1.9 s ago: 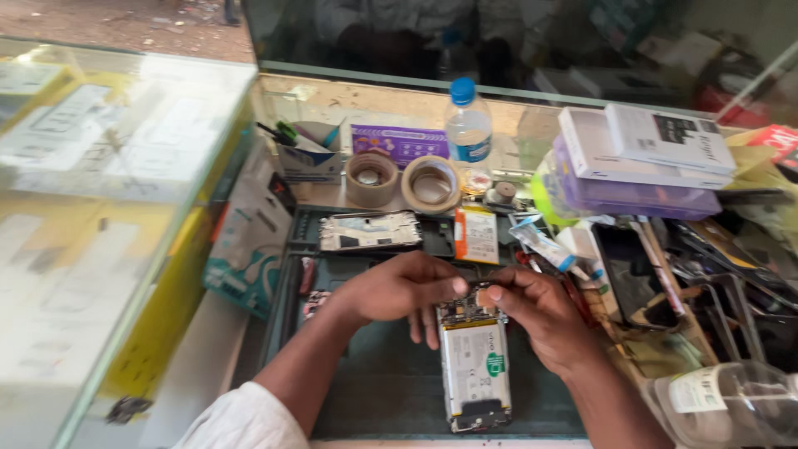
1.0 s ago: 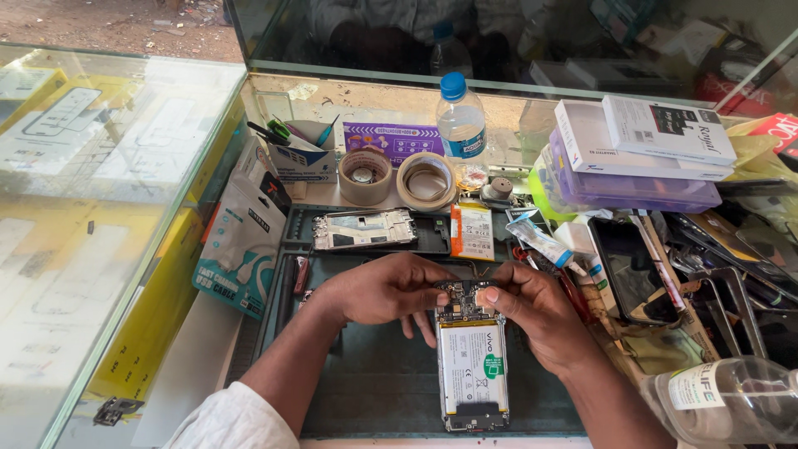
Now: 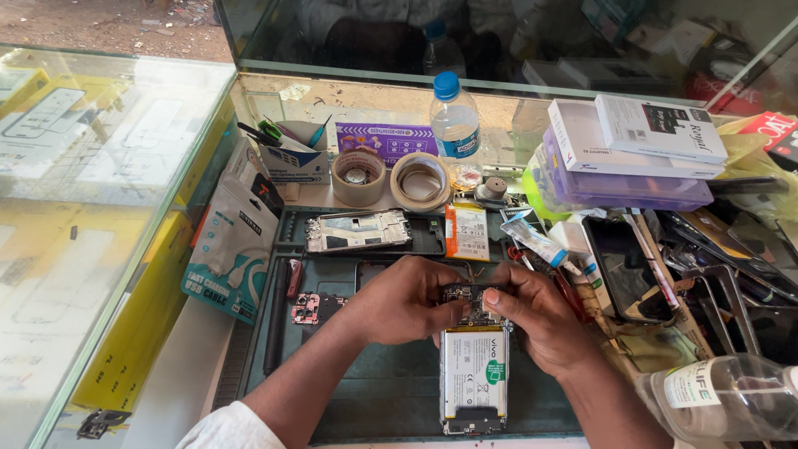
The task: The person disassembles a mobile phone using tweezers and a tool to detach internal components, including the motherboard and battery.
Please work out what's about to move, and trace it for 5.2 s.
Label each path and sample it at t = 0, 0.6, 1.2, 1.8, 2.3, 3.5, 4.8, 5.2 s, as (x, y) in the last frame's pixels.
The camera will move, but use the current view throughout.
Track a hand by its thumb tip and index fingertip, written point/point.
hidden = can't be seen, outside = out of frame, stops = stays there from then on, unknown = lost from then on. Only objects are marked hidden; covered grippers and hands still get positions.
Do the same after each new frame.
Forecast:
left hand: (470, 315)/(472, 313) (471, 309)/(472, 312) (469, 298)/(467, 314) (455, 320)/(473, 307) (451, 323)/(475, 305) (472, 315)/(460, 307) (480, 293)/(464, 308) (466, 303)/(472, 307)
right hand: (490, 296)/(486, 295) (495, 299)/(495, 302) (497, 303)/(494, 301) (500, 300)/(496, 298) (497, 301)/(497, 299) (509, 303)/(489, 296) (502, 304)/(500, 303) (497, 298)/(495, 296)

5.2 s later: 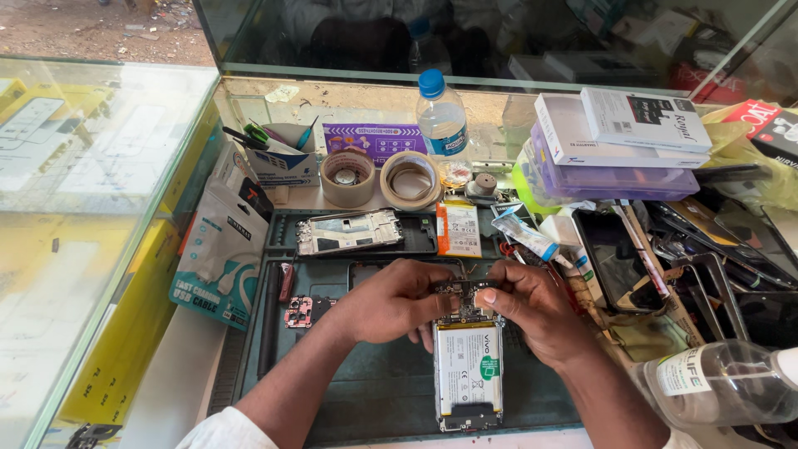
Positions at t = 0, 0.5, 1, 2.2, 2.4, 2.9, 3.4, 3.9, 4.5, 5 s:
opened Vivo phone with exposed motherboard and white battery: (468, 357) (465, 355) (464, 355) (462, 350) (462, 349) (456, 340) stops
left hand: (456, 302)/(462, 305) (449, 317)/(458, 311) (445, 320)/(451, 312) (443, 314)/(450, 304) (442, 311)/(448, 304) (438, 300)/(451, 282) (438, 293)/(455, 275) stops
right hand: (486, 295)/(485, 293) (484, 294)/(477, 292) (474, 325)/(461, 285) (463, 334)/(454, 275) (462, 334)/(455, 271) (485, 327)/(462, 269) (487, 305)/(461, 284) (486, 304)/(462, 281) (474, 301)/(483, 284) (462, 313)/(474, 300)

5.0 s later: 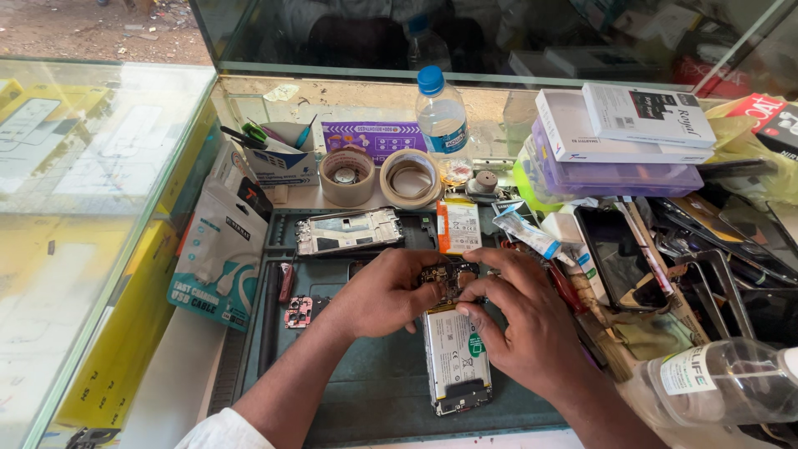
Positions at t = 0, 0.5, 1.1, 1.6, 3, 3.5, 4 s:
left hand: (436, 292)/(455, 272) (434, 294)/(454, 272) (440, 297)/(455, 282) (441, 296)/(453, 289) (441, 300)/(455, 289) (444, 300)/(457, 290) (439, 312)/(463, 253)
right hand: (461, 311)/(473, 297) (460, 312)/(471, 296) (462, 311)/(471, 296) (463, 309)/(472, 296) (471, 320)/(472, 298) (471, 318)/(478, 304) (479, 293)/(470, 263)

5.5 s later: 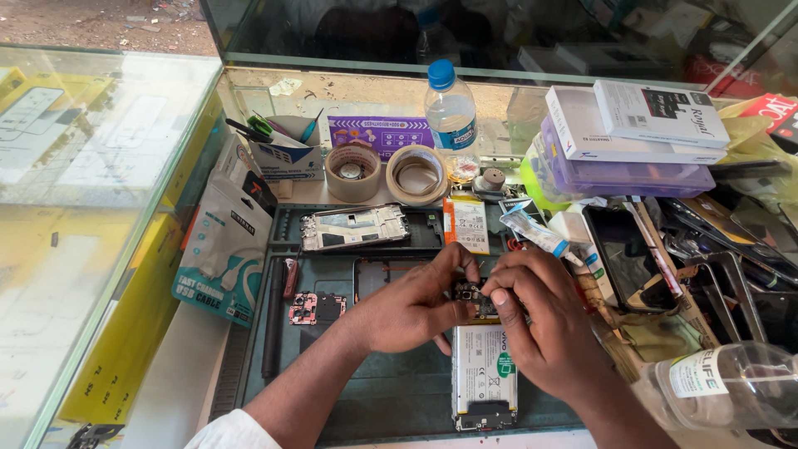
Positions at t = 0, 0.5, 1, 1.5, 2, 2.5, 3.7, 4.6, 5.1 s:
left hand: (474, 311)/(475, 280) (475, 304)/(474, 278) (468, 273)/(486, 254) (474, 274)/(494, 270) (475, 276)/(495, 272) (476, 274)/(495, 272) (476, 287)/(495, 271) (473, 304)/(493, 244) (475, 309)/(492, 247)
right hand: (496, 292)/(495, 288) (511, 295)/(505, 284) (517, 285)/(507, 277) (522, 279)/(512, 277) (523, 276)/(512, 275) (521, 283)/(510, 281) (515, 297)/(504, 277) (517, 298)/(502, 279) (515, 290)/(500, 281)

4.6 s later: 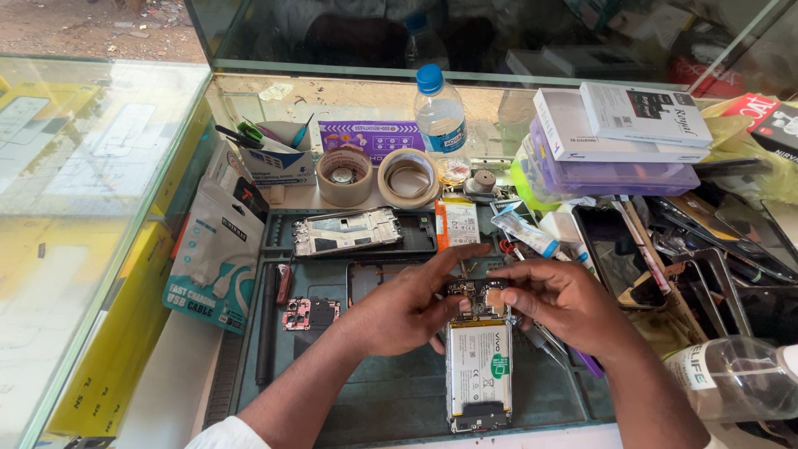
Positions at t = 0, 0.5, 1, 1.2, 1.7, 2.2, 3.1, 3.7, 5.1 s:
opened Vivo phone with exposed motherboard and white battery: (479, 355) (478, 356) (474, 353) (472, 347) (465, 332) (467, 334) (475, 339) (482, 345) (472, 341)
left hand: (465, 304)/(484, 244) (466, 309)/(483, 248) (473, 309)/(470, 301) (465, 308)/(459, 300) (457, 298)/(455, 281) (461, 303)/(456, 283) (473, 307)/(472, 285) (483, 326)/(482, 304) (467, 308)/(462, 293)
right hand: (509, 298)/(494, 279) (506, 290)/(491, 281) (501, 286)/(485, 276) (509, 285)/(485, 271) (505, 299)/(493, 273) (504, 301)/(494, 284) (513, 304)/(500, 280) (527, 322)/(510, 284) (503, 305)/(496, 291)

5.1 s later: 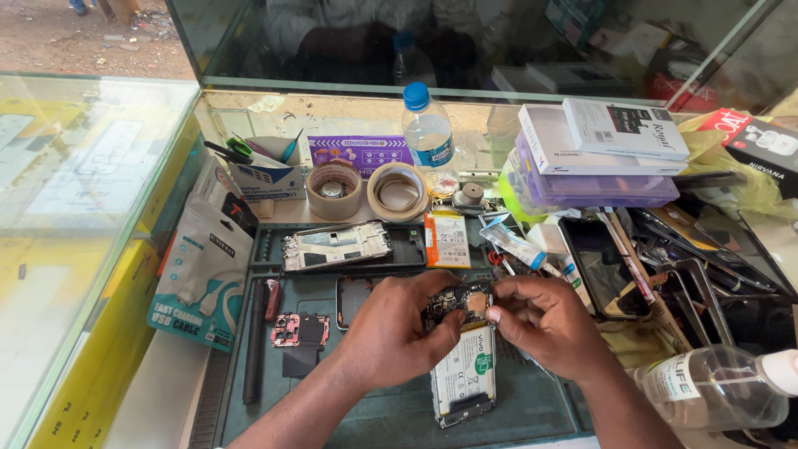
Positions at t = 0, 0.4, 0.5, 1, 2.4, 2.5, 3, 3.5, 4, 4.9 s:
opened Vivo phone with exposed motherboard and white battery: (461, 354) (462, 354) (461, 354) (459, 354) (458, 357) (459, 356) (455, 340) (459, 330) stops
left hand: (456, 322)/(450, 307) (455, 321)/(452, 300) (455, 320)/(451, 302) (455, 317)/(450, 299) (471, 317)/(450, 308) (467, 316)/(452, 296) (444, 290)/(443, 279) (443, 291)/(445, 279) (446, 299)/(446, 287) (446, 300)/(449, 285)
right hand: (492, 317)/(484, 303) (493, 315)/(487, 303) (490, 313)/(487, 305) (489, 313)/(489, 290) (495, 317)/(494, 302) (493, 314)/(490, 298) (466, 338)/(460, 288) stops

